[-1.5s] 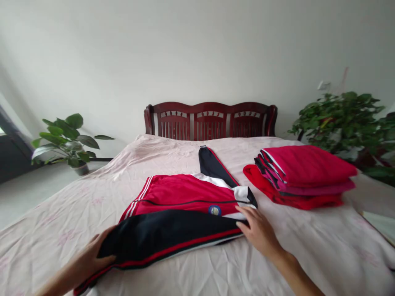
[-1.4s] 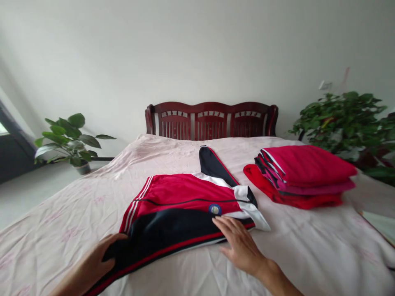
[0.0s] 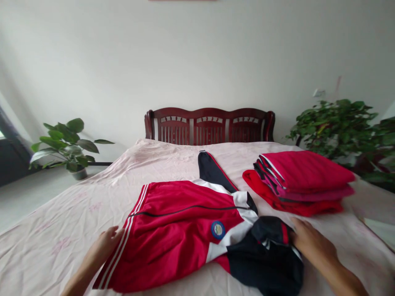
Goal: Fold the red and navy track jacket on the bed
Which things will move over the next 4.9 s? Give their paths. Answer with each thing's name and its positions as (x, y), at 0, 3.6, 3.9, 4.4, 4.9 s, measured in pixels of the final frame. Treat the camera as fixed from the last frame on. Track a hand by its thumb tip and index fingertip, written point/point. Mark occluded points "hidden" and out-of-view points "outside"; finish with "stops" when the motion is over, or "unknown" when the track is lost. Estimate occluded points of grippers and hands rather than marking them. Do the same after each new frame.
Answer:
left hand: (124, 228)/(122, 229) (138, 199)/(139, 194) (152, 202)/(150, 193) (148, 203)/(149, 193) (149, 215)/(148, 204)
right hand: (288, 225)/(281, 219) (251, 192)/(248, 189) (218, 185)/(218, 183) (220, 185)/(219, 185) (223, 232)/(219, 219)

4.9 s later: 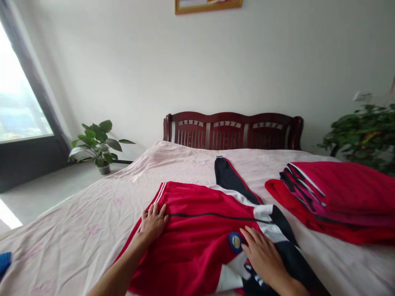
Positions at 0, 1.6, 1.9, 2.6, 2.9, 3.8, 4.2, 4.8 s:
red and navy track jacket: (210, 230) (211, 228) (210, 228) (210, 226) (210, 226) (206, 230) (210, 240) (209, 239)
left hand: (166, 215)/(165, 204) (198, 224)/(201, 224) (197, 227)/(201, 226) (197, 228)/(202, 225) (196, 212)/(198, 210) (164, 225)/(164, 211) (149, 236)/(152, 221) (125, 251)/(124, 239)
right hand: (244, 245)/(240, 231) (215, 187)/(217, 184) (212, 188)/(213, 186) (224, 192)/(221, 190) (224, 194)/(225, 188) (225, 223)/(224, 221) outside outside/(263, 280)

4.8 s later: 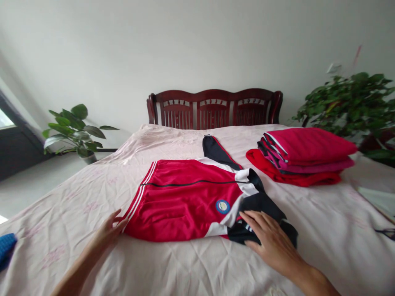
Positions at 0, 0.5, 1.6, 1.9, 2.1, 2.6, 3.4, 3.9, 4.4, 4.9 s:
red and navy track jacket: (199, 197) (199, 192) (198, 196) (198, 197) (199, 197) (198, 196) (195, 192) (195, 194) (195, 197) (196, 189)
left hand: (128, 216)/(125, 209) (134, 217)/(132, 216) (127, 223)/(131, 224) (123, 228)/(127, 236) (148, 209)/(155, 214) (175, 222)/(179, 206) (183, 215)/(182, 217) (169, 198)/(169, 194) (121, 245)/(134, 235) (138, 202)/(146, 201)
right hand: (250, 237)/(238, 215) (218, 217)/(211, 211) (214, 234)/(211, 241) (215, 250)/(213, 254) (214, 258)/(210, 255) (267, 220)/(268, 206) (259, 214)/(252, 210) (249, 214)/(247, 219) unknown

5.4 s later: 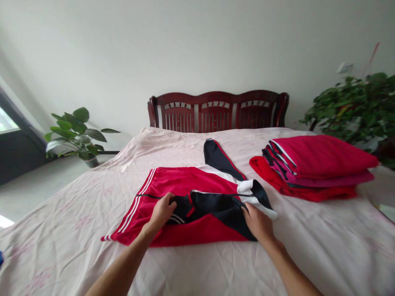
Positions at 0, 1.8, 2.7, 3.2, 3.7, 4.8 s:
left hand: (176, 202)/(175, 199) (148, 187)/(150, 183) (125, 221)/(120, 217) unknown
right hand: (244, 207)/(241, 206) (249, 213)/(245, 205) (260, 225)/(252, 214) (273, 231)/(263, 221) (223, 206)/(227, 210) (206, 191)/(205, 199)

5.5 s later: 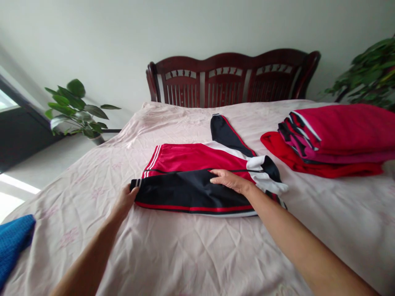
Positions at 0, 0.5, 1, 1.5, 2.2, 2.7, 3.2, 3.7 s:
left hand: (140, 186)/(141, 187) (155, 188)/(156, 177) (148, 186)/(147, 176) (133, 192)/(132, 192) (146, 185)/(142, 183) (141, 190)/(138, 195) (137, 189)/(136, 189) (137, 184)/(137, 183)
right hand: (211, 180)/(206, 175) (213, 184)/(213, 171) (239, 191)/(239, 179) (223, 217)/(216, 201) (160, 209)/(172, 180) (179, 182)/(177, 177) (297, 165)/(304, 157) (216, 188)/(218, 189)

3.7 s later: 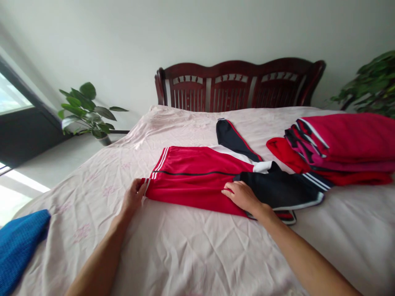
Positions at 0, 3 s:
right hand: (223, 191)/(225, 192) (261, 202)/(255, 195)

